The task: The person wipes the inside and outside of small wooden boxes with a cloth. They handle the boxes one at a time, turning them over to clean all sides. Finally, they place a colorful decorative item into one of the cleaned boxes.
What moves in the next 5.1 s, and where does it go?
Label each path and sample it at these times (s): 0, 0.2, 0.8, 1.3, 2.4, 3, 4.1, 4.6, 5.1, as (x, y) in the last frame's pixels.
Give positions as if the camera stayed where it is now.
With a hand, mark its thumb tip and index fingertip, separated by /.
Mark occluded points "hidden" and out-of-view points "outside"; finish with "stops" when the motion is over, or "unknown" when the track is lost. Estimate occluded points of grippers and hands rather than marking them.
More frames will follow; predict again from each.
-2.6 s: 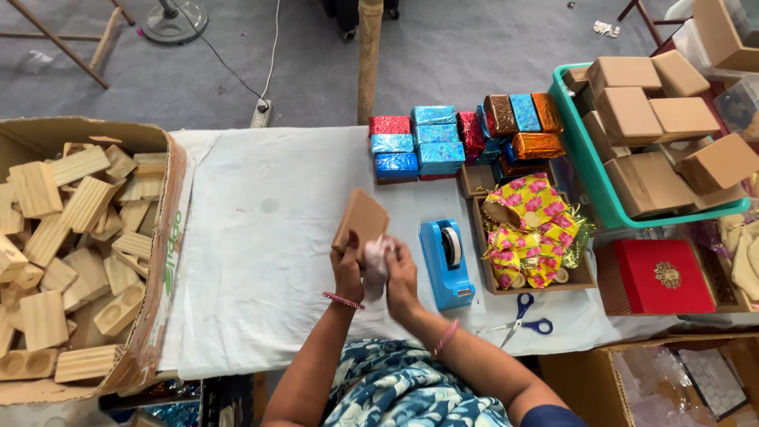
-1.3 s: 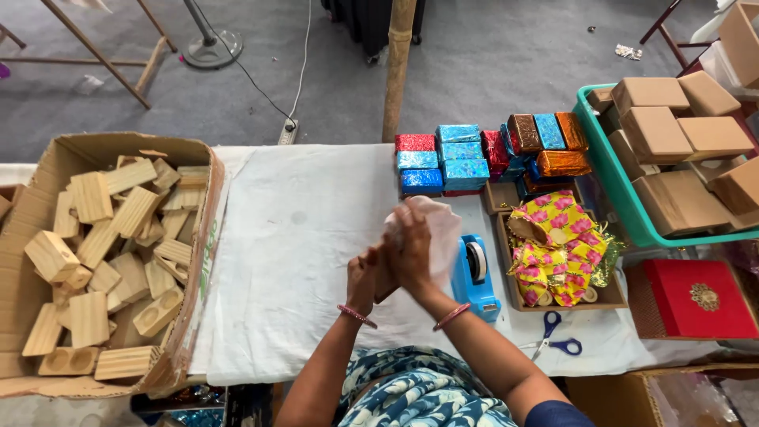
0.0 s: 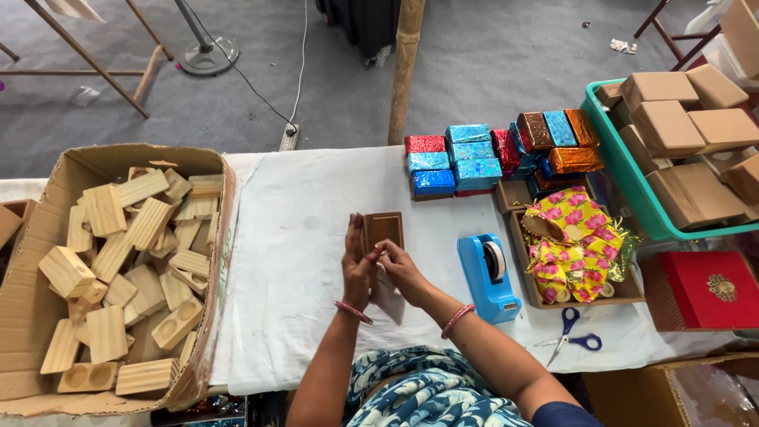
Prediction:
small brown wooden hinged box: (382, 240) (382, 243) (390, 258) (390, 275) (390, 260) stops
pale pink wiping cloth: (388, 291) (405, 297) (436, 250) (402, 296) (406, 303) (381, 282) (414, 282) (431, 313) (426, 306)
left hand: (377, 253)/(355, 217) (381, 251)/(364, 218) (392, 261)/(379, 229) (393, 267)/(396, 248) (380, 289)/(367, 262) (381, 292)/(368, 256) stops
right hand: (377, 254)/(373, 249) (391, 269)/(388, 249) (393, 264)/(391, 250) (395, 280)/(398, 274) (391, 272)/(384, 270) (384, 261)/(381, 250) (422, 280)/(414, 276) (437, 300)/(432, 299) (430, 292)/(427, 286)

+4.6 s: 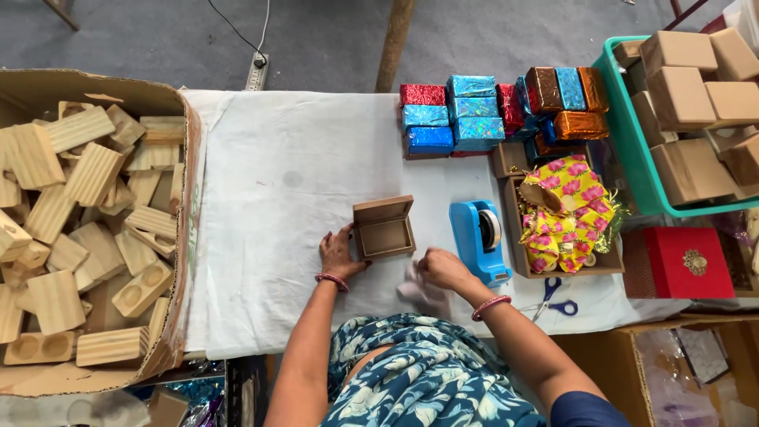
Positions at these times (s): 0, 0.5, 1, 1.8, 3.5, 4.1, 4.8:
pale pink wiping cloth: (419, 286) (414, 279) (399, 248) (410, 235) (417, 258) (417, 214) (372, 217)
left hand: (370, 265)/(353, 224) (371, 266)/(355, 224) (366, 256)/(352, 224) (372, 266)/(355, 226) outside (373, 259)/(344, 199) (379, 257)/(343, 208)
right hand: (425, 273)/(420, 271) (419, 265)/(416, 259) (357, 252)/(357, 242) (377, 246)/(364, 230) (412, 252)/(400, 242) (424, 231)/(408, 221) (378, 229)/(371, 213)

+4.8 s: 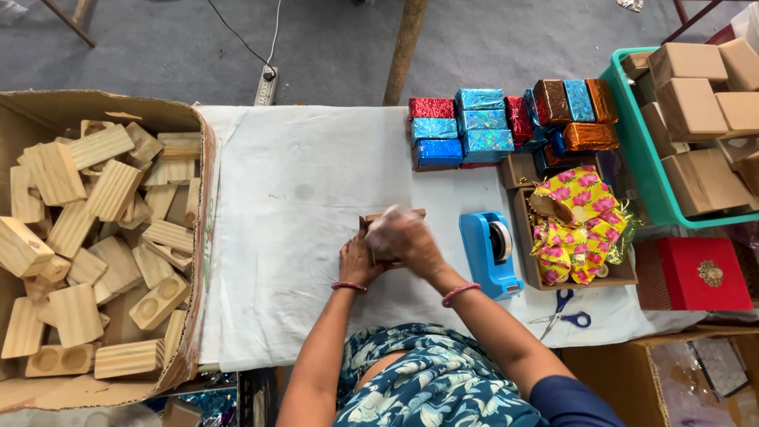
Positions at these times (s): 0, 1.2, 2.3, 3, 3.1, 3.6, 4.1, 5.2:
small brown wooden hinged box: (389, 237) (393, 237) (396, 230) (397, 199) (383, 209) (373, 209) (392, 222) (391, 215)
pale pink wiping cloth: (387, 228) (411, 253) (416, 184) (393, 222) (401, 208) (406, 202) (431, 195) (415, 193)
left hand: (393, 266)/(357, 219) (379, 276)/(355, 219) (378, 218)/(392, 212) (374, 211)/(390, 205) (390, 218)/(401, 211) (392, 219)/(402, 221) (363, 222)/(382, 213) (374, 227)/(381, 222)
right hand: (392, 239)/(385, 223) (425, 265)/(411, 269) (410, 200)/(423, 174) (394, 235)/(398, 211) (408, 211)/(409, 193) (395, 211)/(415, 183) (431, 206)/(433, 188) (427, 193)/(425, 184)

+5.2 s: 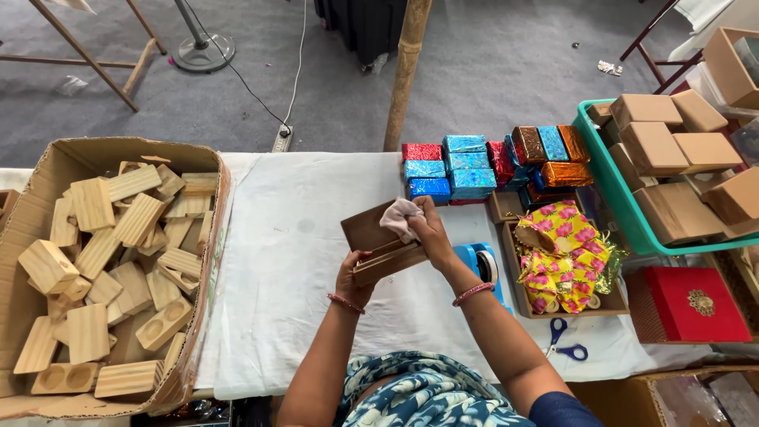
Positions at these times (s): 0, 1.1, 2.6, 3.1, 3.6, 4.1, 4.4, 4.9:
small brown wooden hinged box: (382, 242) (386, 244) (402, 263) (391, 257) (388, 257) (410, 236) (413, 180) (530, 125)
pale pink wiping cloth: (401, 218) (403, 244) (441, 272) (403, 211) (403, 226) (440, 209) (445, 154) (568, 102)
left hand: (365, 252)/(373, 248) (378, 247)/(366, 232) (376, 243)/(382, 244) (380, 248)/(386, 246) (370, 243)/(383, 241) (464, 283)/(460, 264) (615, 403)/(609, 378) (635, 368)/(606, 331)
right hand: (412, 218)/(410, 210) (407, 228)/(411, 226) (420, 240)/(411, 246) (392, 225)/(401, 204) (386, 245)/(392, 221) (432, 225)/(431, 201) (432, 168)/(436, 143) (548, 111)/(566, 91)

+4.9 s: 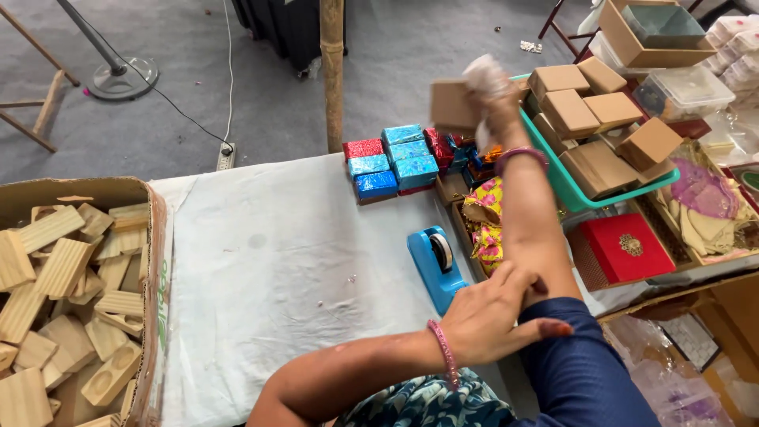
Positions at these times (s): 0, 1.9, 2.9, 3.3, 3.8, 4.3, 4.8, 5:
small brown wooden hinged box: (455, 107) (366, 253) (338, 251) (317, 240) (317, 235) (333, 278) stops
pale pink wiping cloth: (485, 81) (381, 229) (322, 269) (325, 265) (329, 226) (352, 256) (348, 262) (365, 267)
right hand: (469, 91)/(482, 70) (383, 248)/(372, 225) (324, 287)/(311, 267) (330, 265)/(327, 258) (329, 251)/(314, 231) (356, 261)/(349, 252) (341, 289)/(339, 285) (336, 282)/(337, 276)

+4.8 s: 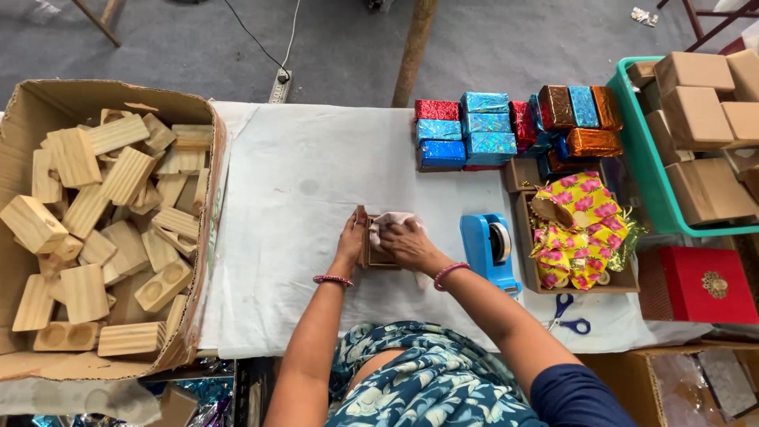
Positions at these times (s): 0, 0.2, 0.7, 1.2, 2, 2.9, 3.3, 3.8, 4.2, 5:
small brown wooden hinged box: (377, 241) (378, 239) (383, 233) (385, 232) (384, 239) (390, 249) (382, 241) (417, 220) (378, 232) (369, 226)
pale pink wiping cloth: (395, 229) (411, 237) (404, 249) (371, 254) (408, 272) (413, 236) (438, 252) (378, 230) (408, 197) (409, 196)
left hand: (363, 212)/(365, 213) (360, 212)/(364, 212) (372, 213)/(361, 210) (361, 212)/(366, 212) (369, 213)/(362, 212) (396, 222)/(378, 213) (400, 277)/(403, 255) (368, 222)/(391, 214) (345, 216)/(366, 213) (404, 237)/(391, 225)
right hand: (384, 255)/(382, 249) (379, 245)/(380, 240) (370, 243)/(372, 235) (367, 242)/(361, 228) (387, 245)/(393, 247) (414, 254)/(414, 242) (443, 246)/(438, 239) (376, 248)/(378, 221) (404, 211)/(417, 191) (415, 204)/(410, 194)

